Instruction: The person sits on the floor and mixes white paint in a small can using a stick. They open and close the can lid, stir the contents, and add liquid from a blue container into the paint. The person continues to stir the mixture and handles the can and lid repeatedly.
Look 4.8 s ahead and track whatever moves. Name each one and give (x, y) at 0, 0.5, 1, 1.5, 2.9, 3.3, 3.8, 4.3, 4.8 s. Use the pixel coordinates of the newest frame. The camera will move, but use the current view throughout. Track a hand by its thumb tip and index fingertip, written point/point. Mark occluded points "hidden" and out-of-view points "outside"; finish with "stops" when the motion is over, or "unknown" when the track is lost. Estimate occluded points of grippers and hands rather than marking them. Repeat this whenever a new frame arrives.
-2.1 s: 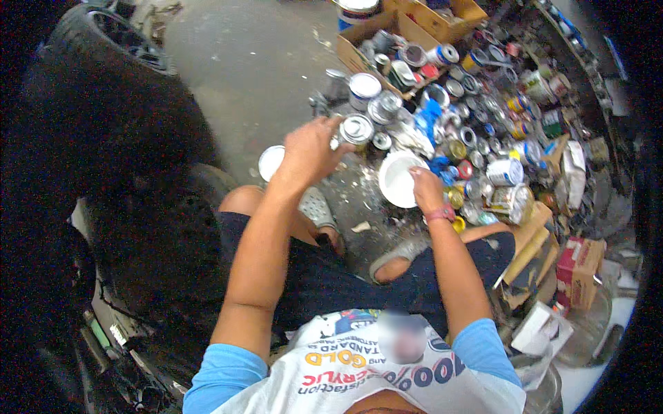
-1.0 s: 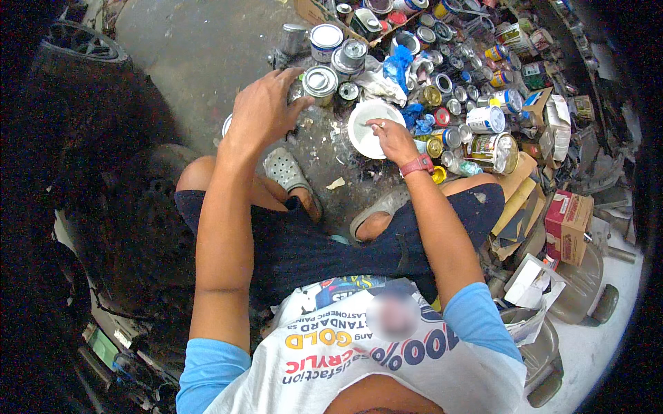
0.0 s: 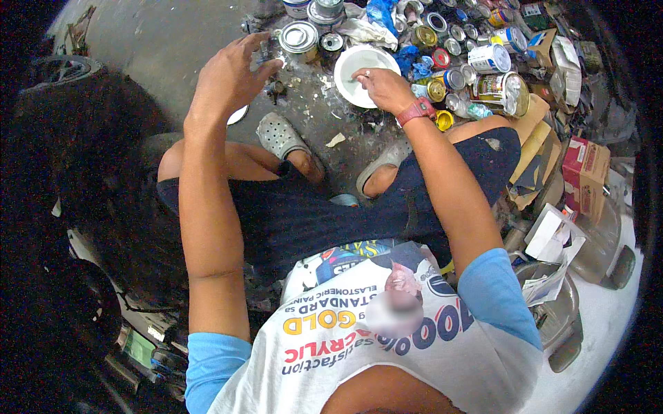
paint stirring stick: (357, 78) (355, 75) (352, 77) (354, 79) (360, 86) (374, 70) (376, 62) (370, 64) (370, 62)
left hand: (276, 62)/(263, 34) (298, 170)/(295, 149) (317, 193)/(316, 172) (282, 110)/(268, 66) (270, 95)/(254, 65) (269, 97)/(250, 65) (268, 96)/(254, 68) (264, 93)/(249, 67) (264, 93)/(248, 66)
right hand: (361, 78)/(357, 78) (360, 75)/(356, 75) (360, 77)/(355, 75) (360, 78)/(357, 78) (367, 77)/(368, 81) (374, 69)/(376, 72) (378, 64)/(376, 68) stops

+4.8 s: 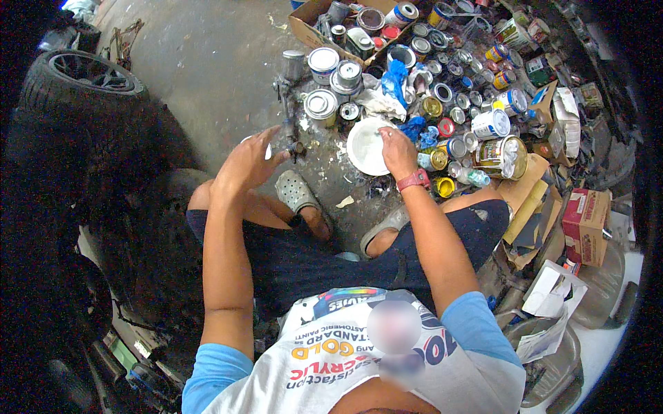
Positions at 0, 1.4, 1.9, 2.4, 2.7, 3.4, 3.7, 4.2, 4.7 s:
paint stirring stick: (379, 132) (375, 142) (376, 137) (386, 139) (373, 142) (369, 156) (385, 133) (367, 140) (377, 136)
right hand: (383, 132)/(382, 136) (379, 138)/(377, 141) (379, 138)/(377, 138) (384, 140)/(384, 143) (373, 142)/(370, 144) (369, 148)/(371, 152) (382, 135)/(386, 140) (364, 137)/(368, 142) (375, 137)/(380, 143)

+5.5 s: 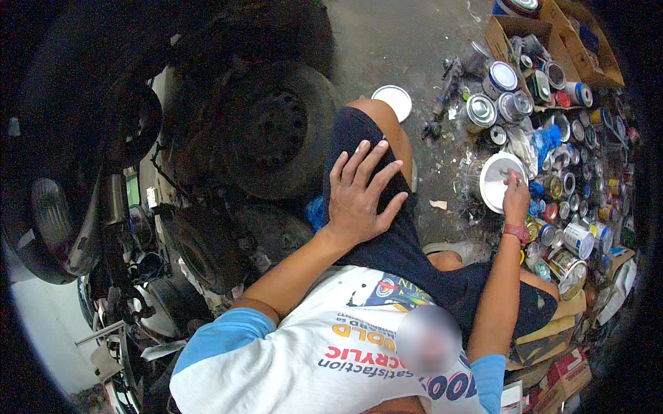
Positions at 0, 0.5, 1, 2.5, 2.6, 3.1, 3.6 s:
paint stirring stick: (506, 176) (509, 175) (507, 175) (509, 181) (505, 192) (501, 189) (500, 186)
right hand: (513, 174)/(510, 173) (514, 174)/(511, 173) (514, 175)/(509, 175) (518, 183)/(513, 180) (510, 184)/(508, 189) (510, 181)/(506, 185) (507, 179)/(505, 182)

